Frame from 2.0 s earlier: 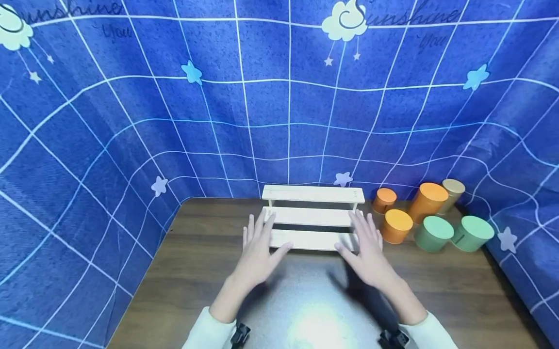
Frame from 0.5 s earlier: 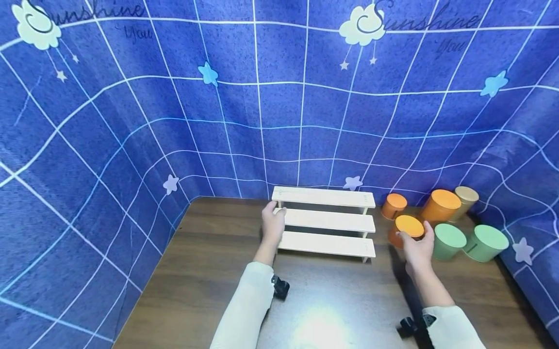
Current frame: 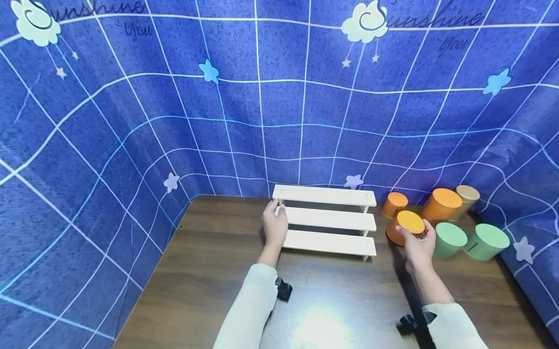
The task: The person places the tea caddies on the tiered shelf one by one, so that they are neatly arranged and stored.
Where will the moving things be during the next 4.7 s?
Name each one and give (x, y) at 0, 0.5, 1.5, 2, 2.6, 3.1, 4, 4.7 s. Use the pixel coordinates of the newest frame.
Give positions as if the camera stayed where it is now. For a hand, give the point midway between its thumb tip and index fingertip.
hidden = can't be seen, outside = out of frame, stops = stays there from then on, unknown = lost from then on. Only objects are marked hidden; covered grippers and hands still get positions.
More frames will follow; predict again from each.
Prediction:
medium orange tea caddy: (406, 227) (401, 213) (362, 202) (351, 203) (336, 199) (317, 193) (305, 186) (297, 183)
right hand: (406, 223) (404, 210) (361, 201) (345, 204) (332, 200) (316, 193) (303, 184) (295, 181)

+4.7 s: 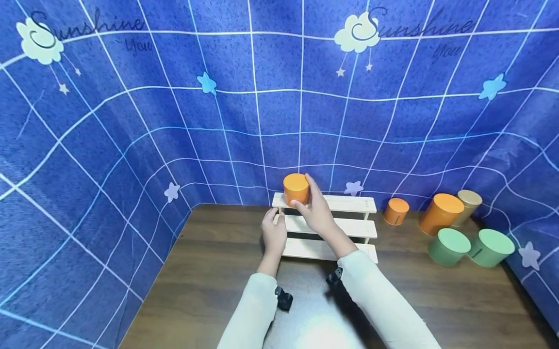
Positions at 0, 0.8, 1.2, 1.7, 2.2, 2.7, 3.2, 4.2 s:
right hand: (294, 188) (293, 192) (294, 193) (298, 197) (319, 204) (347, 212) (375, 217) (430, 224)

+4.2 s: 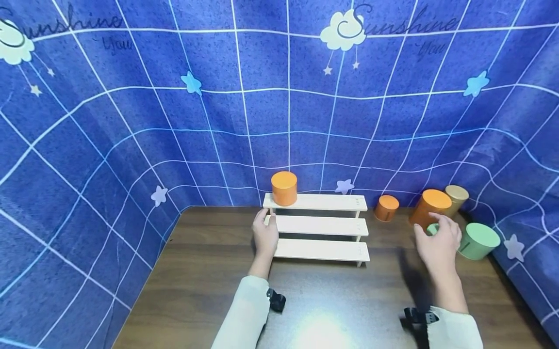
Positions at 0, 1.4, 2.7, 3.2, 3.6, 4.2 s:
green tea caddy: (434, 234) (436, 237) (417, 223) (410, 221) (406, 219) (399, 217)
right hand: (419, 220) (437, 233) (415, 220) (408, 218) (405, 215) (398, 213)

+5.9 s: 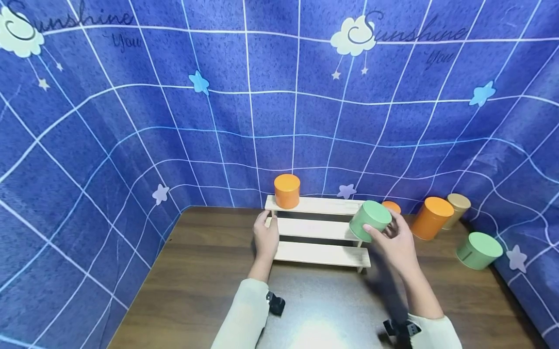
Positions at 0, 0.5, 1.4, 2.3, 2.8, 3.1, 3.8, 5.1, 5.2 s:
green tea caddy: (370, 220) (361, 218) (346, 214) (339, 207) (333, 202) (332, 200) (323, 195) stops
right hand: (368, 217) (357, 214) (341, 212) (333, 205) (327, 201) (326, 204) (319, 203) stops

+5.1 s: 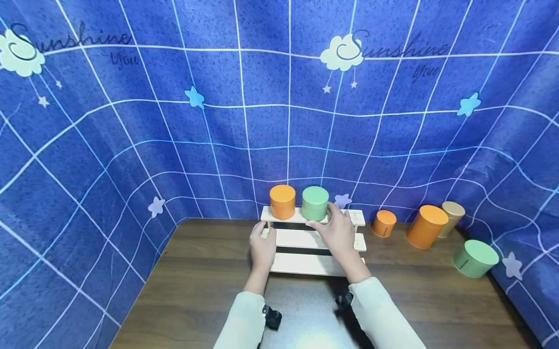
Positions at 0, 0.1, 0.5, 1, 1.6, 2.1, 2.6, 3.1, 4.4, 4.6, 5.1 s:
small orange tea caddy: (384, 223) (384, 223) (384, 223) (384, 223) (384, 223) (384, 223) (384, 223) (384, 223) (386, 216) (385, 213) (380, 210)
right hand: (311, 213) (311, 213) (312, 212) (314, 211) (318, 213) (352, 211) (379, 213) (377, 225) (386, 214) (385, 211) (380, 208)

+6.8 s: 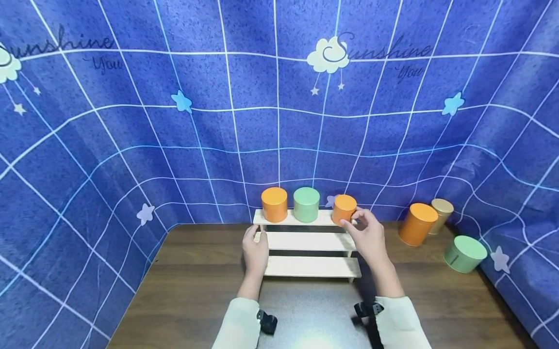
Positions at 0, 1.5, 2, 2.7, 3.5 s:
right hand: (342, 220) (335, 219) (334, 219) (357, 218) (442, 225)

